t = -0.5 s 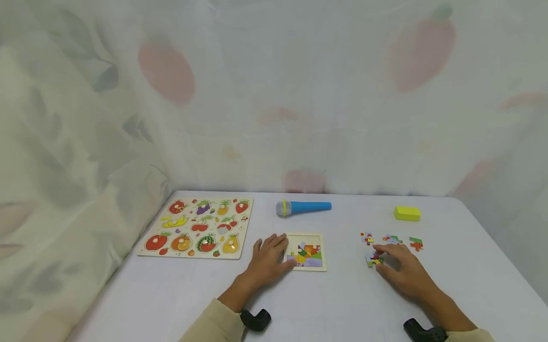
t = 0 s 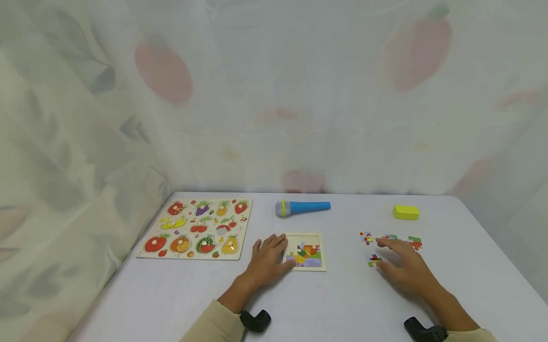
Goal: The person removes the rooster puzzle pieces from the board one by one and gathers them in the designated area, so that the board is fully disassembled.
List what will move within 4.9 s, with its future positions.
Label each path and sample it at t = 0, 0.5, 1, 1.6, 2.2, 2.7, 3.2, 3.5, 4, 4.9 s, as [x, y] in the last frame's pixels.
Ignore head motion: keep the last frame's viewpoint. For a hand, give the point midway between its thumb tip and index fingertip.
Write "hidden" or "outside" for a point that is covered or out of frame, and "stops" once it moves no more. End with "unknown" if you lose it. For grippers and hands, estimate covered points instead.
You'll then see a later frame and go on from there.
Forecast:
right hand: [372, 254] [368, 238] [350, 223] [318, 220] [300, 231] [296, 244] [295, 251] [297, 250] [297, 252] [302, 249]

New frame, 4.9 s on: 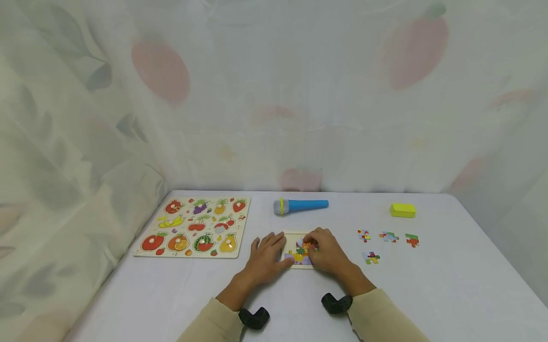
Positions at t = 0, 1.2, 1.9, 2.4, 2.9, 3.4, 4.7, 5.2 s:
green and orange jigsaw center piece: [302, 248] [302, 247] [303, 245] [311, 238] [338, 233] [370, 238] [397, 259] [397, 258]
right hand: [300, 247] [301, 248] [298, 245] [309, 236] [338, 233] [373, 239] [397, 258] [397, 260]

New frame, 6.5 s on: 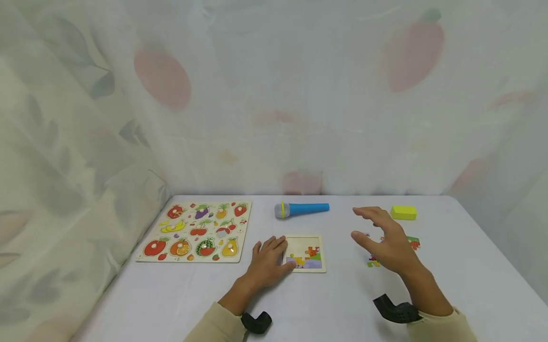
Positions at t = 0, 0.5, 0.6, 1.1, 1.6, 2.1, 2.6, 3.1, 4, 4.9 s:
orange and red jigsaw edge piece: [313, 252] [313, 252] [313, 252] [313, 252] [313, 252] [312, 251] [313, 252] [313, 249] [348, 236] [406, 255]
right hand: [348, 223] [316, 225] [313, 227] [305, 240] [302, 251] [301, 254] [306, 253] [307, 248] [346, 235] [407, 256]

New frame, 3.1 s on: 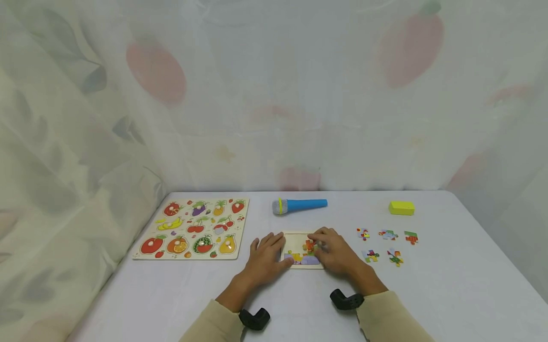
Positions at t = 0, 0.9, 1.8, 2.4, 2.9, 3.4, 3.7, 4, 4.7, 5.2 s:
orange and red jigsaw edge piece: [311, 245] [345, 233] [404, 251] [413, 257] [416, 258] stops
right hand: [305, 244] [344, 231] [404, 252] [414, 256] [419, 258] [419, 247] [405, 234] [390, 228] [329, 222] [297, 228]

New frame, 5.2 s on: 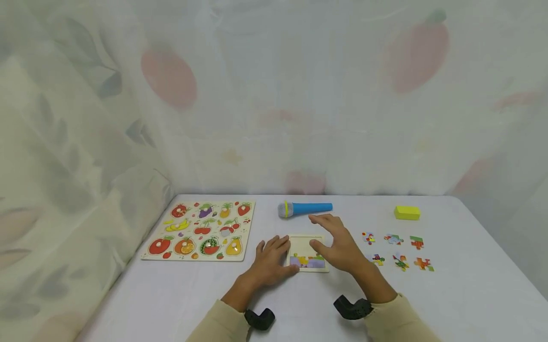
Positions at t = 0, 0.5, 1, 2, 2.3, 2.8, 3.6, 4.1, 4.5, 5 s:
lavender and yellow jigsaw corner piece: [295, 260] [295, 260] [295, 260] [295, 260] [296, 259] [296, 259] [296, 260] [297, 259] [301, 251] [328, 251]
right hand: [303, 231] [293, 242] [292, 252] [293, 257] [293, 258] [289, 260] [288, 260] [289, 259] [296, 249] [326, 250]

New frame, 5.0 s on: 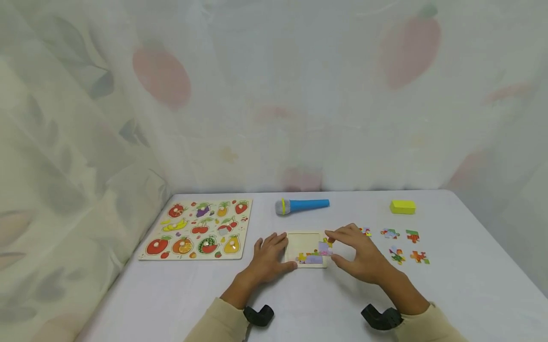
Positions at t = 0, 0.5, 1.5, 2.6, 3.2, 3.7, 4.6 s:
lavender and yellow jigsaw corner piece: [325, 247] [365, 256] [383, 281] stops
right hand: [323, 246] [363, 256] [382, 280] [373, 251] [330, 232] [307, 233] [301, 252]

